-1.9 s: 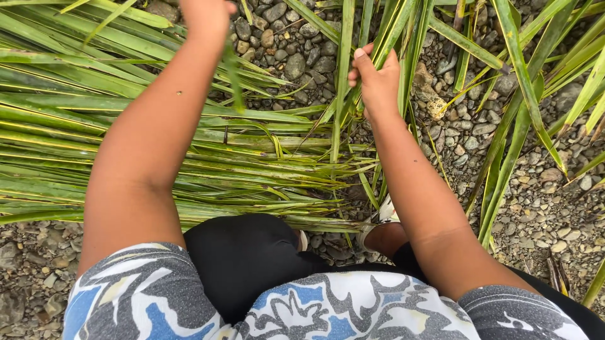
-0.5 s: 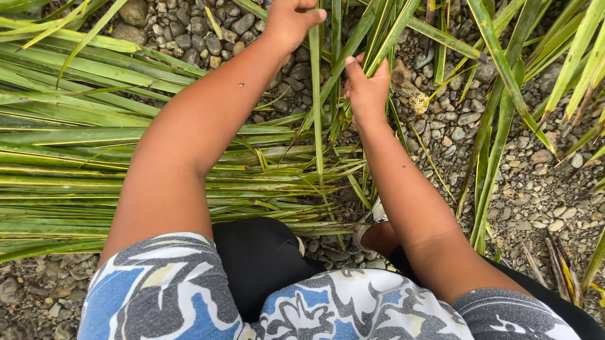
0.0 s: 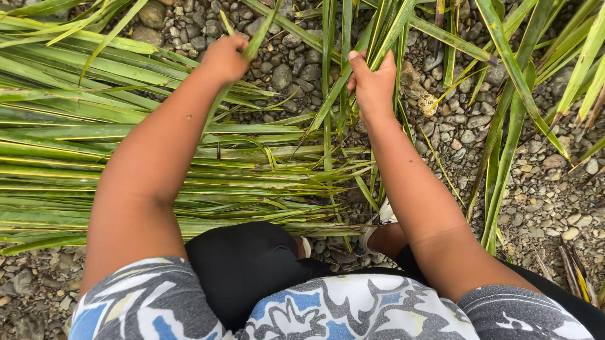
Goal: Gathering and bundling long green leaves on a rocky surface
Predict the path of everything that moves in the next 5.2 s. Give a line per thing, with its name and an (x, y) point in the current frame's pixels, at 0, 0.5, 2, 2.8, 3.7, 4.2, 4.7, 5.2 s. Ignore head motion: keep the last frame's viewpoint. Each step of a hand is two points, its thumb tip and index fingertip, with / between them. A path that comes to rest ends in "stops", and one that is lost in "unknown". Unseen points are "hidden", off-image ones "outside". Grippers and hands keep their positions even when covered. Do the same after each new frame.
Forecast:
bundle of long green leaves: (386, 36) (362, 41) (340, 38) (407, 21) (508, 15) (513, 16) (446, 18) (389, 51)
long green leaf: (253, 45) (203, 80) (148, 60) hidden hidden hidden hidden hidden
long green leaf: hidden hidden hidden hidden outside (379, 22) (379, 56) (326, 102)
left hand: (241, 66)/(251, 56) (187, 88)/(189, 80) (207, 71)/(213, 64) (302, 81)/(310, 67) outside (371, 61)/(364, 41) (344, 93)/(352, 95) (313, 97)/(308, 112)
right hand: (353, 54)/(380, 46) (332, 62)/(344, 62) (330, 72)/(339, 61) (386, 78)/(426, 41) (478, 51)/(471, 43) (479, 35)/(491, 25) (464, 39)/(466, 22) (438, 72)/(438, 61)

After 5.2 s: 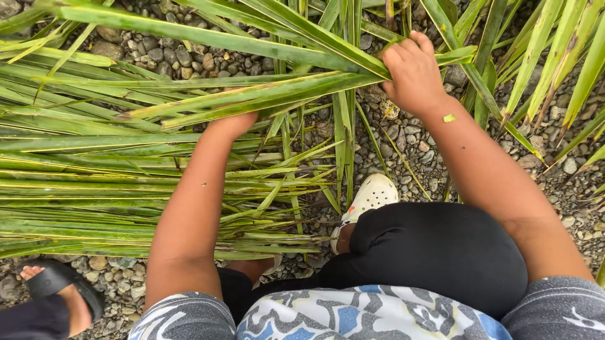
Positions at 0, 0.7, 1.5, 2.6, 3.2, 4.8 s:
bundle of long green leaves: (336, 55) (437, 35) (448, 28) (433, 26) (389, 45) (448, 38)
long green leaf: (279, 107) (326, 43) hidden hidden hidden hidden
long green leaf: hidden hidden (211, 95) (215, 55) hidden hidden
left hand: (264, 102)/(262, 117) (179, 77)/(173, 35) (265, 68)/(281, 58) (262, 30)/(280, 4) (234, 38)/(236, 25) (330, 18)/(333, 10)
right hand: (386, 74)/(384, 63) (430, 68)/(438, 64) (417, 48)/(427, 38) (409, 39)/(425, 23) (385, 59)/(399, 32) (430, 52)/(439, 38)

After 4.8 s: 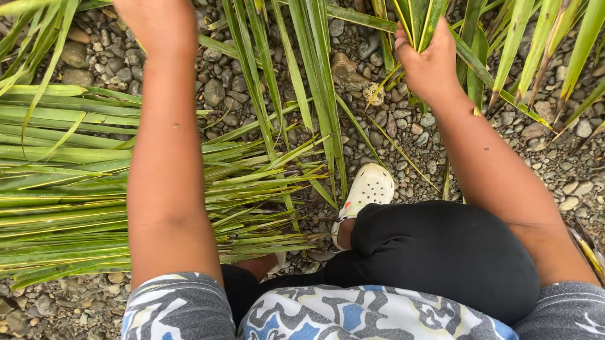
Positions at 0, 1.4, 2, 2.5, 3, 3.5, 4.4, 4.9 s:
bundle of long green leaves: (418, 21) (451, 3) (359, 38) (409, 34) (421, 27) (418, 31) (347, 54) (402, 36)
left hand: (284, 18)/(284, 10) outside (309, 11)/(321, 0) (309, 41)/(326, 20) (311, 36)/(324, 30) outside outside (353, 52)/(334, 38)
right hand: (400, 39)/(408, 22) (394, 40)/(409, 36) (339, 83)/(346, 53) (373, 66)/(428, 53) (384, 57)/(398, 45) (376, 67)/(432, 51) (329, 104)/(349, 84) (366, 74)/(378, 69)

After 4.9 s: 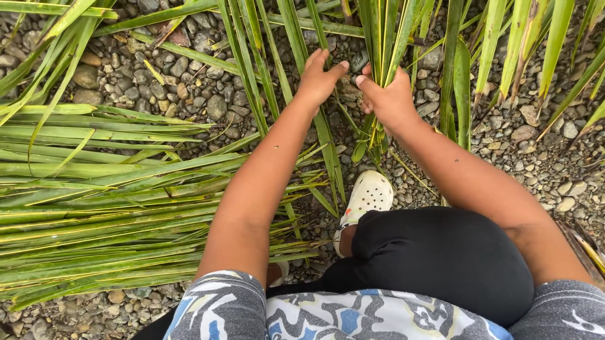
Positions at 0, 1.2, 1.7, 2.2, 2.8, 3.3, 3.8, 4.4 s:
bundle of long green leaves: (388, 42) (402, 35) (379, 45) (374, 55) (368, 53) (395, 47) (335, 63) (376, 51)
long green leaf: (320, 33) (262, 68) hidden hidden hidden hidden hidden hidden
long green leaf: (297, 47) (297, 47) (297, 47) (297, 47) (286, 67) (160, 102) (172, 90) hidden
left hand: (345, 61)/(327, 50) (220, 82)/(226, 71) outside (314, 100)/(304, 86) (291, 106)/(298, 94) (212, 101)/(223, 110) (146, 78)/(153, 74) (274, 70)/(264, 47)
right hand: (357, 78)/(368, 73) (371, 54)/(381, 56) (356, 72)/(378, 56) (351, 79)/(386, 74) (345, 84)/(381, 77) (364, 67)/(412, 55) (359, 119)/(363, 92) (349, 86)/(393, 65)

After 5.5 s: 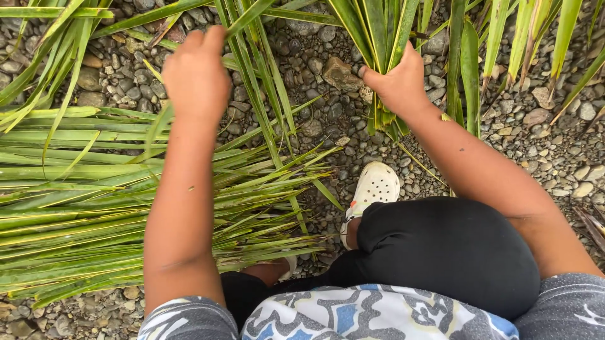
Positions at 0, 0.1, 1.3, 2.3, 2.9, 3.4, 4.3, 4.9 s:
bundle of long green leaves: (380, 38) (379, 37) (327, 53) (402, 17) (387, 29) (383, 30) (332, 39) (364, 39)
long green leaf: (232, 28) (210, 38) (180, 66) hidden hidden hidden hidden hidden
long green leaf: hidden hidden hidden (249, 13) (262, 63) (265, 46) (169, 52) hidden
left hand: (206, 54)/(223, 33) (183, 43)/(197, 35) (167, 75)/(169, 47) (264, 73)/(263, 67) (263, 209)/(252, 199) (282, 44)/(246, 8) (248, 54)/(256, 53) (245, 28)/(234, 8)
right hand: (360, 65)/(397, 43) (361, 69)/(409, 41) (347, 103)/(356, 72) (367, 61)/(406, 45) (362, 72)/(394, 54) (356, 76)/(405, 56) (348, 93)/(361, 67) (348, 80)/(391, 51)

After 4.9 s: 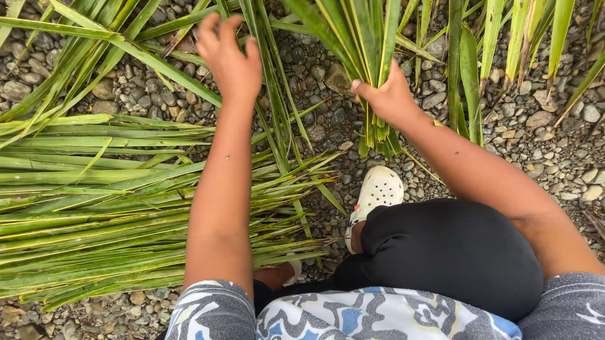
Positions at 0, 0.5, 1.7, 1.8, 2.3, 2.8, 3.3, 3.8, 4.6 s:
bundle of long green leaves: (364, 45) (380, 45) (356, 43) (347, 45) (343, 56) (311, 47) (316, 32) (313, 30) (317, 45)
long green leaf: (260, 42) (256, 32) (262, 84) (251, 82) hidden hidden hidden hidden hidden
long green leaf: hidden hidden hidden hidden (234, 61) (234, 61) (196, 49) (164, 83) hidden
left hand: (250, 37)/(240, 18) (260, 54)/(265, 45) (226, 88)/(255, 80) (221, 85)/(247, 76) (234, 58)/(221, 39) (279, 60)/(262, 48) (244, 73)/(241, 58) (213, 102)/(223, 84) (248, 53)/(219, 41)
right hand: (349, 84)/(391, 56) (356, 81)/(407, 59) (363, 86)/(399, 40) (362, 92)/(389, 46) (328, 102)/(373, 66) (295, 82)/(310, 67) (294, 60)/(343, 38) (295, 59)/(341, 26) (300, 81)/(336, 55)

